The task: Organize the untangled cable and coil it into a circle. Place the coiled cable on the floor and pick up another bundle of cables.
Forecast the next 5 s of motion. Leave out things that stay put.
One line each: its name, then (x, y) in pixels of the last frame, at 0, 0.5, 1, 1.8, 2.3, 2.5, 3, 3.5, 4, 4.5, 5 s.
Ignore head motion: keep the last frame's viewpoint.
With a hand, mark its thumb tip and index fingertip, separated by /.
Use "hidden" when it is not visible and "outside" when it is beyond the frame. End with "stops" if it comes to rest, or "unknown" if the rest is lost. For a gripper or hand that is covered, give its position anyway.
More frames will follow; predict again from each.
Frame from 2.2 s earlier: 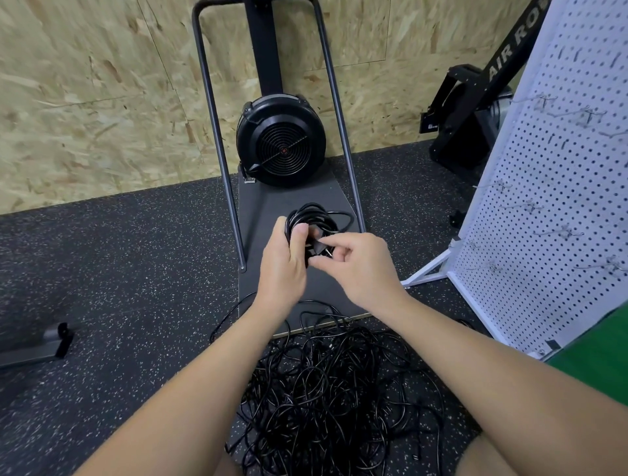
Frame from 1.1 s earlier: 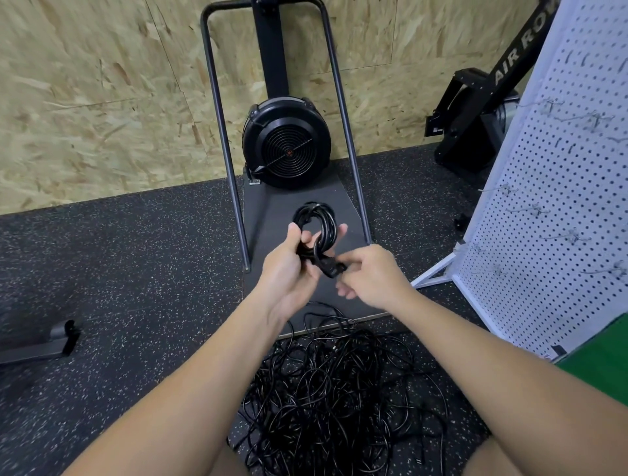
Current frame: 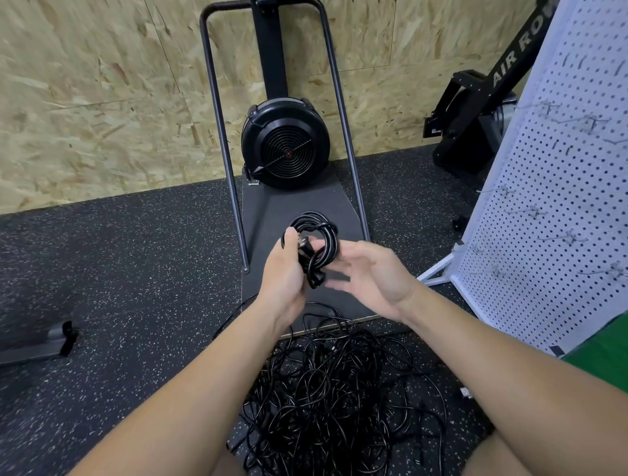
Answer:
coiled black cable: (313, 242) (347, 247) (351, 243) (342, 252) (364, 287) (358, 269) (388, 254) (447, 326) (458, 338) stops
left hand: (293, 231)/(314, 235) (343, 248)/(341, 231) (340, 249)/(319, 247) (307, 230)/(315, 249) (354, 280)/(354, 276) (349, 268)/(346, 270) (366, 252)/(372, 250) (388, 314)/(393, 317) (409, 340)/(410, 341) (389, 349)/(389, 342) (372, 339)/(378, 340)
right hand: (332, 257)/(312, 249) (347, 242)/(338, 243) (353, 232)/(346, 247) (351, 245)/(353, 267) (356, 265)/(358, 260) (364, 271)/(362, 257) (394, 251)/(396, 231) (457, 320)/(461, 310) (467, 331)/(472, 326) (417, 355)/(418, 353) (411, 358)/(415, 362)

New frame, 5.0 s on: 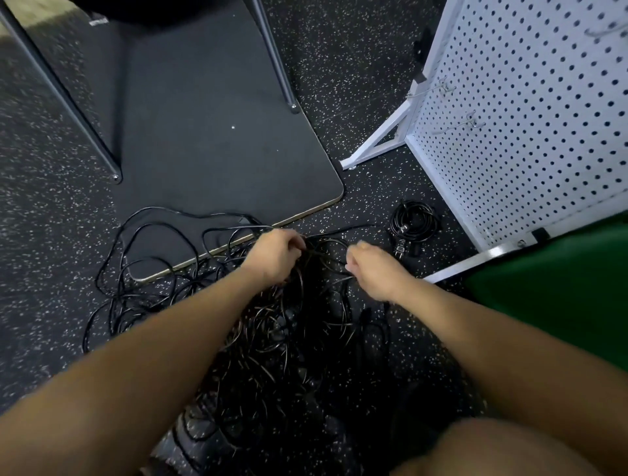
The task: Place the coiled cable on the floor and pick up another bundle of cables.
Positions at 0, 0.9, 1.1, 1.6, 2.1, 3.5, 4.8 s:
black power cord with plug: (326, 245) hidden hidden outside outside hidden outside
left hand: (295, 253)/(304, 252) outside (63, 254)/(97, 242) (106, 251)/(140, 206) outside unknown

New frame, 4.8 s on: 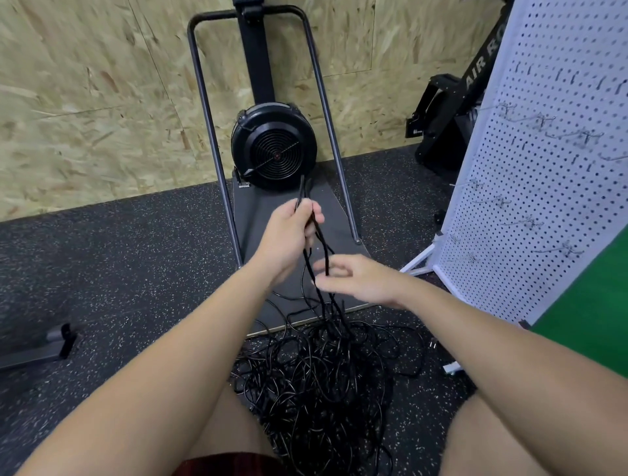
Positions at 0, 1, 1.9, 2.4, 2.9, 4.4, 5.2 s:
black power cord with plug: (315, 236) (307, 217) (310, 212) (304, 216) (308, 220) (324, 261) (316, 292)
left hand: (307, 203)/(320, 214) (315, 218)/(323, 225) (306, 219)/(302, 233) (286, 185)/(298, 196) (300, 251)/(315, 215) (261, 224)/(272, 234) (227, 219)/(237, 232)
right hand: (315, 281)/(314, 275) (317, 214)/(312, 239) (335, 214)/(320, 222) (333, 277)/(331, 288) (333, 238)/(323, 244) (356, 212)/(352, 235) (366, 219)/(358, 238)

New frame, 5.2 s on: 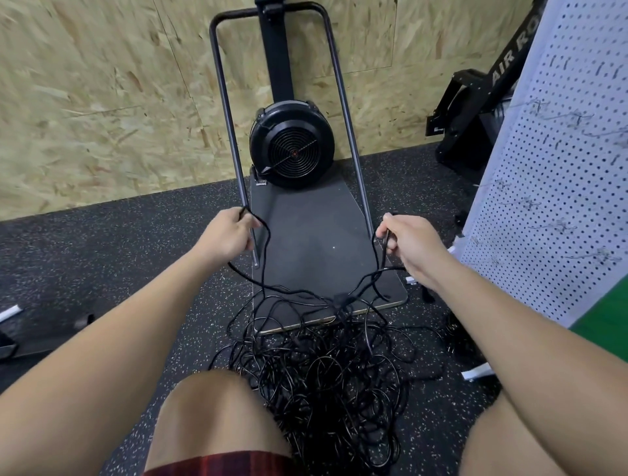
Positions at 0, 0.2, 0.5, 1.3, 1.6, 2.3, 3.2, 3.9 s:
black power cord with plug: (334, 292) (352, 284) (348, 223) (336, 205) (348, 215) (330, 243) (312, 209) (333, 224)
left hand: (247, 217)/(256, 230) (267, 215)/(277, 228) (350, 199)/(351, 200) (301, 103)/(322, 134) (343, 216)/(364, 234) (312, 217)/(322, 230) (304, 169)/(317, 181) (335, 252)/(344, 264)
right hand: (386, 220)/(378, 239) (379, 220)/(372, 228) (344, 157)/(342, 179) (332, 234)/(328, 245) (338, 176)/(332, 187) (339, 251)/(333, 249) (311, 218)/(307, 223) (336, 184)/(341, 191)

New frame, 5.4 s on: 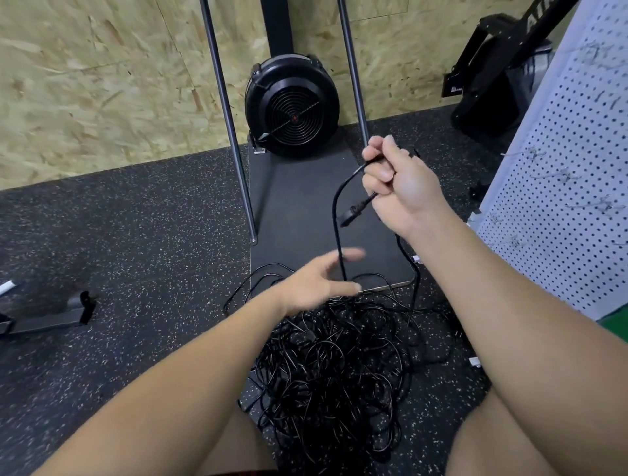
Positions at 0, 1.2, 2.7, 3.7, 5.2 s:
black power cord with plug: (353, 191) (321, 218) (369, 219) (349, 242) (341, 210)
left hand: (356, 287)/(363, 262) (312, 230)/(310, 238) (357, 240)/(375, 246) (337, 218)/(352, 247) (333, 209)/(332, 232)
right hand: (386, 144)/(372, 149) (336, 229)/(334, 237) (390, 141)/(371, 170) (355, 195)/(342, 214) (375, 160)/(363, 166)

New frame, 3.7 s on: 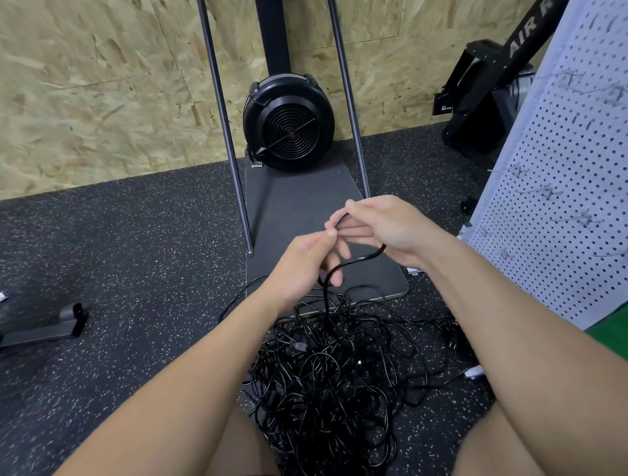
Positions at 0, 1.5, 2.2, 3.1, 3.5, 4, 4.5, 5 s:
black power cord with plug: (343, 253) (335, 222) (315, 256) (328, 233) (326, 243) (325, 240) (298, 245) (292, 233)
left hand: (332, 230)/(346, 258) (328, 221)/(327, 243) (326, 238)/(323, 258) (324, 234)/(322, 233) (307, 213)/(315, 223) (321, 209)/(334, 212) (273, 195)/(289, 215) (293, 202)/(307, 221)
right hand: (349, 209)/(337, 226) (368, 176)/(356, 181) (325, 240)/(323, 253) (351, 230)/(344, 245) (343, 235)/(335, 250) (325, 230)/(309, 239) (316, 286)/(317, 285) (305, 263)/(311, 264)

